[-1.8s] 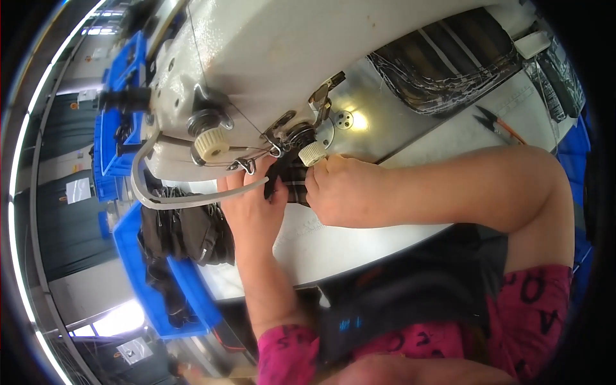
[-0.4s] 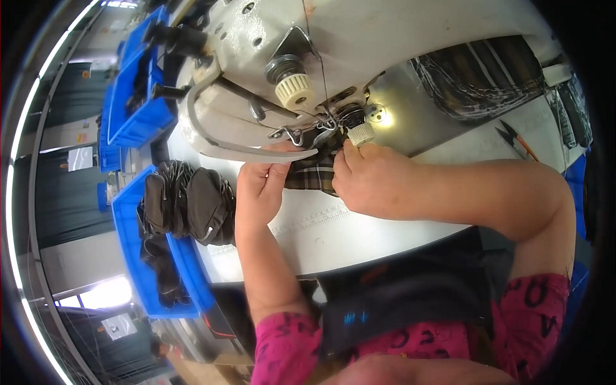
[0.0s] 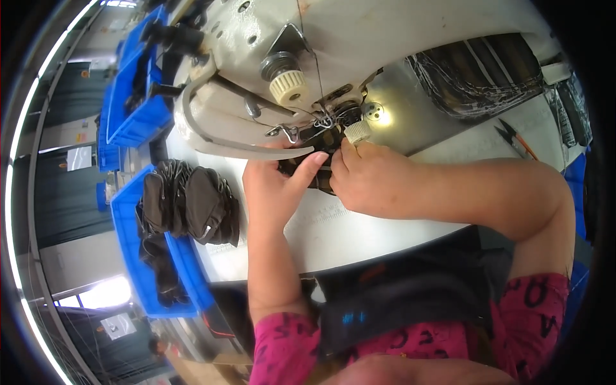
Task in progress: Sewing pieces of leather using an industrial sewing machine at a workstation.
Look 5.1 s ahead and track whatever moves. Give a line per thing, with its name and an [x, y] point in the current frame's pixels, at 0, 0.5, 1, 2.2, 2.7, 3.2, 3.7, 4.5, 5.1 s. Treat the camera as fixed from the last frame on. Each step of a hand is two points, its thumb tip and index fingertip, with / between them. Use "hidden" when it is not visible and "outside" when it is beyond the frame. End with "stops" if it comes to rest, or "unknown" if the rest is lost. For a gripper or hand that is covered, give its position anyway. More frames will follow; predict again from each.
dark pouch piece with plaid lining: [308, 167] [315, 166] [309, 161] [311, 163] [298, 160] stops
left hand: [321, 154]/[294, 145] [307, 155]/[311, 140] [334, 139]/[320, 132] [341, 146]/[336, 135] [339, 161]/[346, 141] [340, 159]/[344, 139] [341, 155]/[344, 139] [343, 155]/[341, 143] [343, 156]/[347, 138]
right hand: [358, 185]/[351, 174] [358, 187]/[353, 169] [359, 182]/[357, 169] [360, 181]/[351, 168] [374, 187]/[369, 172] [373, 183]/[368, 170] [376, 186]/[371, 174] [369, 183]/[362, 165] [369, 188]/[362, 169]

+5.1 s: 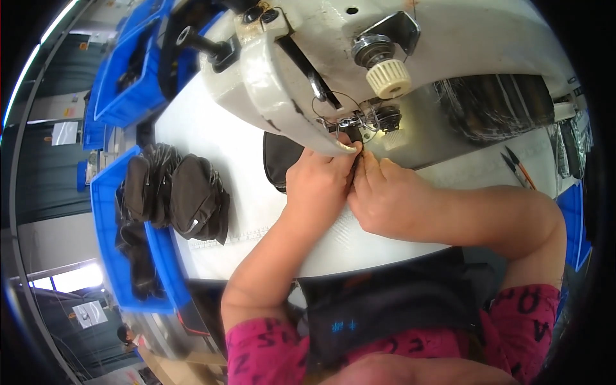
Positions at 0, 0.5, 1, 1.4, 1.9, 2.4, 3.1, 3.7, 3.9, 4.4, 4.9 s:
left hand: [349, 161]/[357, 144] [347, 158]/[351, 143] [344, 165]/[352, 152] [347, 159]/[353, 146] [346, 160]/[349, 147] [346, 158]/[351, 146] [345, 158]/[347, 147] [352, 154]/[351, 146] [351, 158]/[352, 150] [348, 148]/[351, 137] [323, 167]/[327, 143]
right hand: [371, 197]/[367, 177] [372, 188]/[368, 174] [375, 192]/[371, 170] [375, 193]/[371, 172] [378, 194]/[372, 173] [379, 194]/[374, 172] [381, 194]/[374, 168] [379, 193]/[372, 169] [380, 194]/[373, 170] [379, 189]/[379, 176] [388, 181]/[370, 159]

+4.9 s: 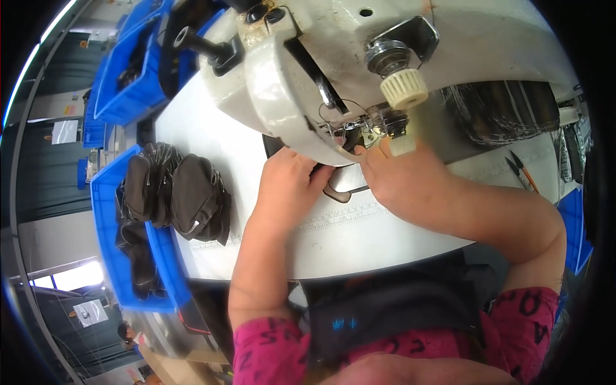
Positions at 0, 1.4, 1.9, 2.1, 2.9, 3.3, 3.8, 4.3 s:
left hand: [326, 167]/[330, 144] [344, 160]/[341, 150] [349, 159]/[349, 151] [350, 158]/[348, 151] [350, 151]/[347, 142] [341, 158]/[336, 142] [340, 148]/[342, 138] [344, 146]/[344, 139]
right hand: [391, 183]/[373, 159] [387, 187]/[381, 176] [386, 188]/[382, 180] [382, 188]/[366, 166] [381, 177]/[379, 170] [383, 179]/[362, 153] [380, 177]/[359, 153] [383, 177]/[381, 175]

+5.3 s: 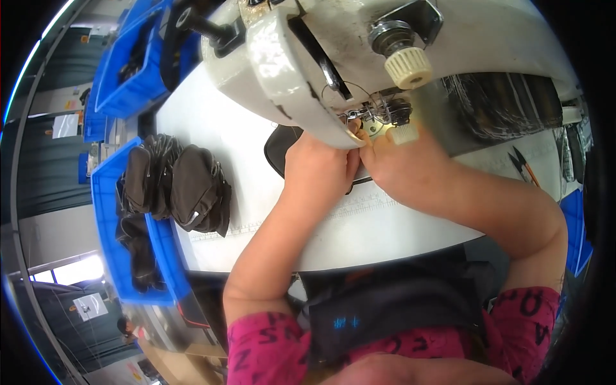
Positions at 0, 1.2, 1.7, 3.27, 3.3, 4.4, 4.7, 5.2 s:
dark pouch piece with plaid lining: [303, 147] [301, 138] [310, 139] [308, 154] [308, 153] [328, 155] [327, 160] [310, 133]
left hand: [349, 143]/[349, 131] [341, 132]/[342, 120] [340, 123]/[340, 117] [345, 145]/[351, 132] [346, 144]/[352, 131] [343, 148]/[338, 128] [328, 139]/[327, 130] [328, 123]/[333, 120]
right hand: [387, 163]/[388, 163] [372, 178]/[369, 170] [360, 168]/[341, 149] [358, 195]/[356, 182] [358, 196]/[355, 184] [364, 193]/[360, 174] [362, 170]/[355, 160] [358, 182]/[360, 178]

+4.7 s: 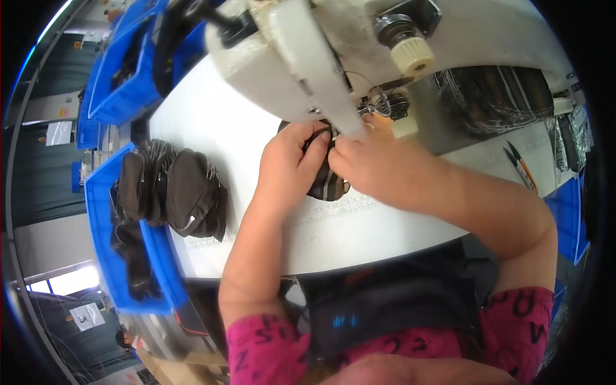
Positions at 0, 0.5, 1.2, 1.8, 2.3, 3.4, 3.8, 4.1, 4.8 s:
dark pouch piece with plaid lining: [322, 162] [305, 135] [307, 149] [312, 163] [315, 167] [323, 162] stops
left hand: [323, 141]/[322, 132] [323, 125]/[327, 122] [344, 155]/[353, 145] [341, 152]/[346, 141] [346, 155]/[353, 144] [326, 168]/[339, 134] [330, 156]/[342, 132] [338, 164]/[342, 144] [342, 169]/[354, 146]
right hand: [357, 171]/[350, 161] [354, 182]/[356, 178] [367, 186]/[371, 183] [372, 193]/[374, 186] [376, 198]/[380, 190] [377, 183]/[377, 178] [376, 185]/[375, 178] [382, 194]/[378, 181] [389, 198]/[382, 179]

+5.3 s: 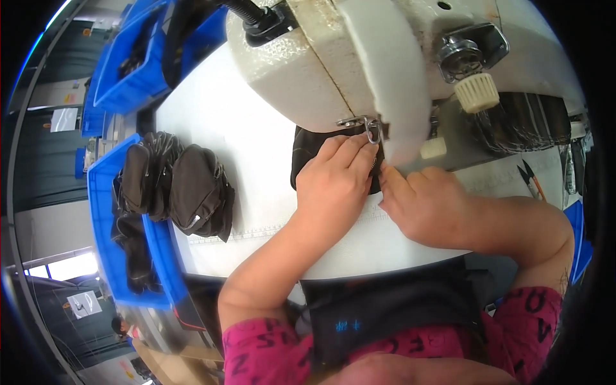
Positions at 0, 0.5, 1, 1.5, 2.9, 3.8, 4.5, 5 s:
dark pouch piece with plaid lining: [332, 154] [326, 146] [327, 153] [328, 153] [327, 146] [332, 146] [325, 144] [319, 141]
left hand: [359, 171]/[373, 145] [359, 159]/[365, 132] [361, 161]/[361, 149] [360, 168]/[370, 155] [343, 159]/[363, 139] [356, 158]/[364, 145] [348, 160]/[361, 145] [353, 152]/[363, 139]
right hand: [403, 204]/[393, 181] [400, 180]/[384, 154] [399, 186]/[393, 173] [398, 188]/[394, 177] [383, 180]/[378, 161] [391, 178]/[383, 165] [383, 181]/[382, 165] [384, 176]/[384, 159]

